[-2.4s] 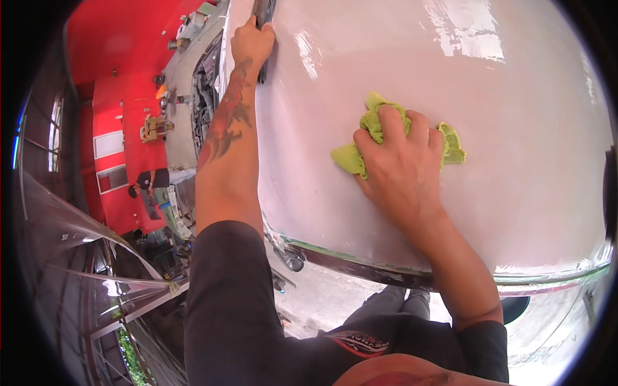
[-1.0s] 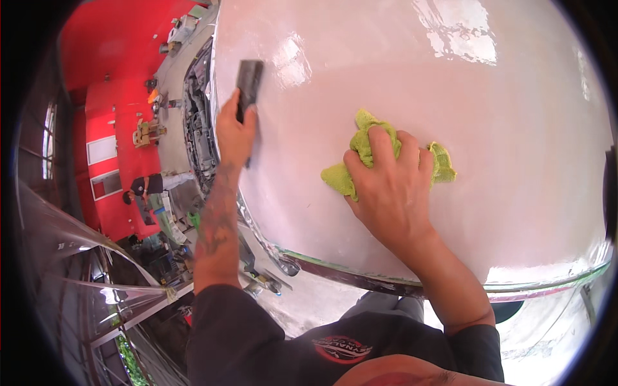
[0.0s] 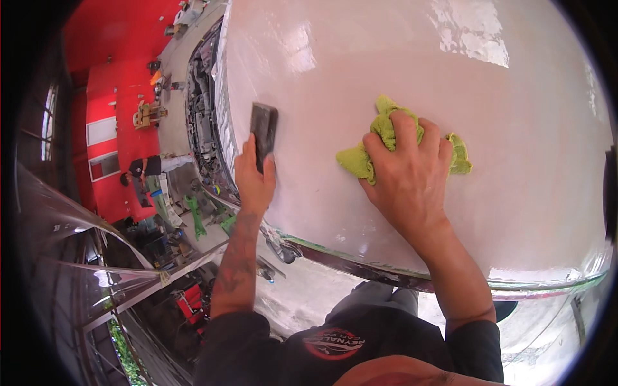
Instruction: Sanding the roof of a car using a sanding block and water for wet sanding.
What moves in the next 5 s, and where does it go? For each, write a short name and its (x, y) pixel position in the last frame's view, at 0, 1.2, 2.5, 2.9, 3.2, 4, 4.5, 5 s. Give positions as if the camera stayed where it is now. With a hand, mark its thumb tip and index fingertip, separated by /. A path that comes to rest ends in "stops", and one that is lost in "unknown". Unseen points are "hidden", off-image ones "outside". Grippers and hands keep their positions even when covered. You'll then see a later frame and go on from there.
dark sanding block with sandpaper: (262, 145) (304, 186) (282, 153) (347, 147) (341, 146) (368, 184) (403, 198) (436, 200)
lime green cloth: (396, 143) (400, 99) (286, 213) (295, 217) (291, 219) (292, 214) (287, 219) (285, 219)
left hand: (264, 148)/(247, 127) (317, 232)/(321, 183) (287, 210)/(265, 198) (306, 213)/(275, 205) (299, 214)/(271, 206) (297, 213)/(273, 200) (294, 215)/(270, 201) (291, 216)/(269, 201)
right hand: (372, 168)/(376, 147) (374, 124)/(383, 91) (294, 167)/(279, 154) (348, 169)/(336, 147) (356, 173)/(337, 154) (390, 199)/(372, 178) (434, 212)/(425, 196) (455, 218)/(446, 203)

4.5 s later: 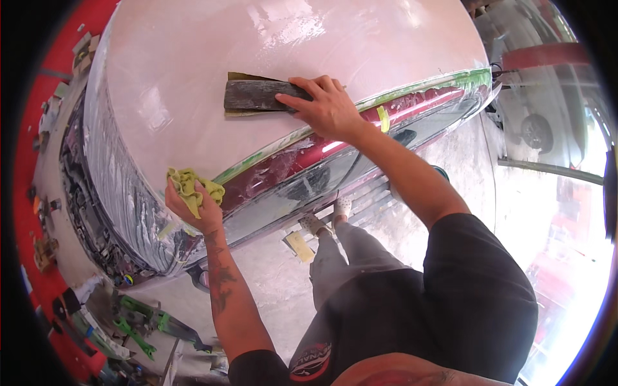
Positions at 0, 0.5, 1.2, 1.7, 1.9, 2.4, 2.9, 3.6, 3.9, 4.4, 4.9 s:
dark sanding block with sandpaper: (275, 96) (300, 81) outside outside outside outside outside outside (173, 63) (168, 88) (179, 98)
right hand: (305, 93)/(289, 78) (324, 87)/(307, 74) (327, 0)/outside outside (278, 11)/(272, 0) (260, 12)/(258, 1) (252, 1)/outside (232, 5)/outside (179, 70)/(166, 62) (173, 90)/(158, 83) (186, 102)/(169, 95)

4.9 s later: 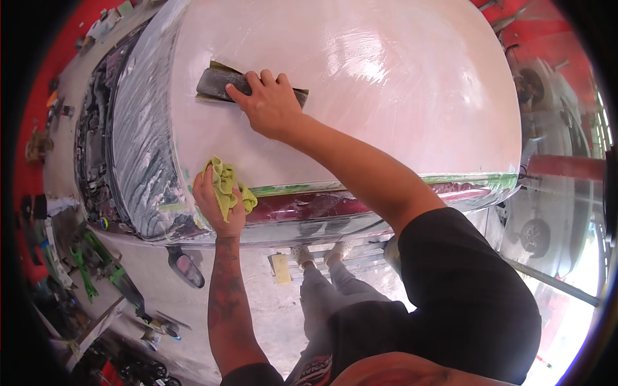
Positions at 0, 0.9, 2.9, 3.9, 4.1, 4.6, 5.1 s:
dark sanding block with sandpaper: (246, 89) (332, 44) (406, 12) (392, 23) (383, 4) (393, 1) (409, 1)
lime green cloth: (228, 186) (232, 182) (221, 187) (214, 202) (214, 200) (211, 203) (215, 199)
left hand: (231, 186)/(208, 168) (236, 183)/(212, 163) (225, 184)/(202, 168) (218, 200)/(194, 186) (219, 198)/(194, 184) (216, 201)/(192, 187) (220, 196)/(194, 184)
right hand: (251, 96)/(238, 79) (325, 63)/(320, 42) (410, 22)/(409, 7) (410, 38)/(402, 20) (398, 15)/(393, 1) (396, 2)/outside (412, 6)/outside

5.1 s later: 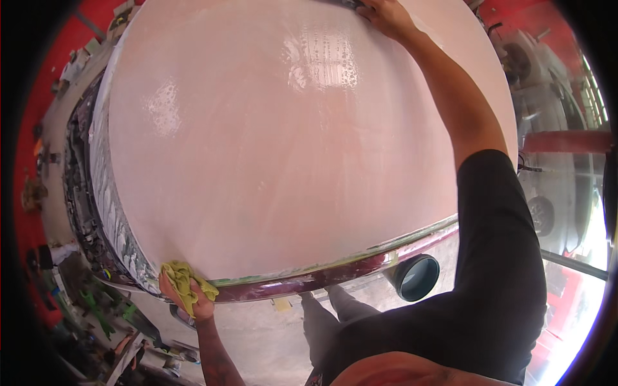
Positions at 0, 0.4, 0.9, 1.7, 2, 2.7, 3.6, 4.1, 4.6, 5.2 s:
dark sanding block with sandpaper: (353, 5) (341, 91) (332, 119) outside (292, 152) (272, 220) (428, 279) (403, 290) (386, 291) (404, 302)
lime green cloth: (184, 284) (186, 288) (187, 288) (193, 283) (196, 282) (198, 274) (169, 268) (405, 288) (405, 284) (444, 271)
left hand: (188, 281)/(163, 273) (190, 286)/(164, 276) (192, 285)/(166, 275) (201, 280)/(172, 269) (204, 280)/(176, 268) (202, 271)/(175, 261) (169, 267)/(165, 247) (407, 290)/(407, 282) (395, 283)/(399, 275) (442, 273)/(440, 265)
right hand: (358, 11)/outside (369, 104)/(352, 89) (360, 119)/(342, 101) (314, 9)/outside (327, 170)/(301, 154) (301, 227)/(275, 222) (439, 284)/(428, 275) (413, 291)/(401, 284) (389, 284)/(384, 284) (414, 298)/(406, 295)

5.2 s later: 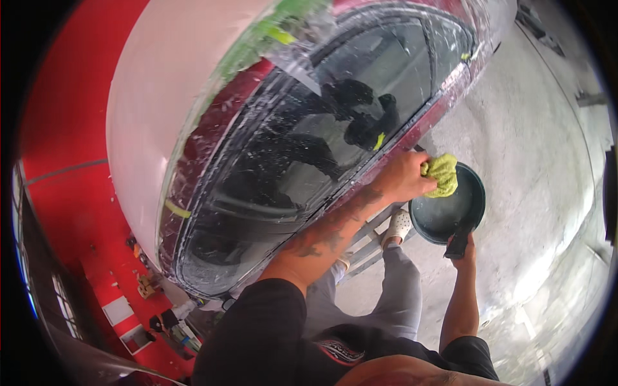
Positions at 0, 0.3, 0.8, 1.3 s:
dark sanding block with sandpaper: (459, 241) (507, 210) (219, 15) (188, 59)
lime green cloth: (440, 176) (195, 42) (183, 113) (156, 235)
left hand: (429, 181)/(427, 168) (189, 82)/(188, 56) (191, 117)/(173, 105) (158, 242)/(156, 244)
right hand: (473, 231)/(459, 230) (518, 207)/(504, 201) (206, 7)/(226, 2) (173, 66)/(190, 43)

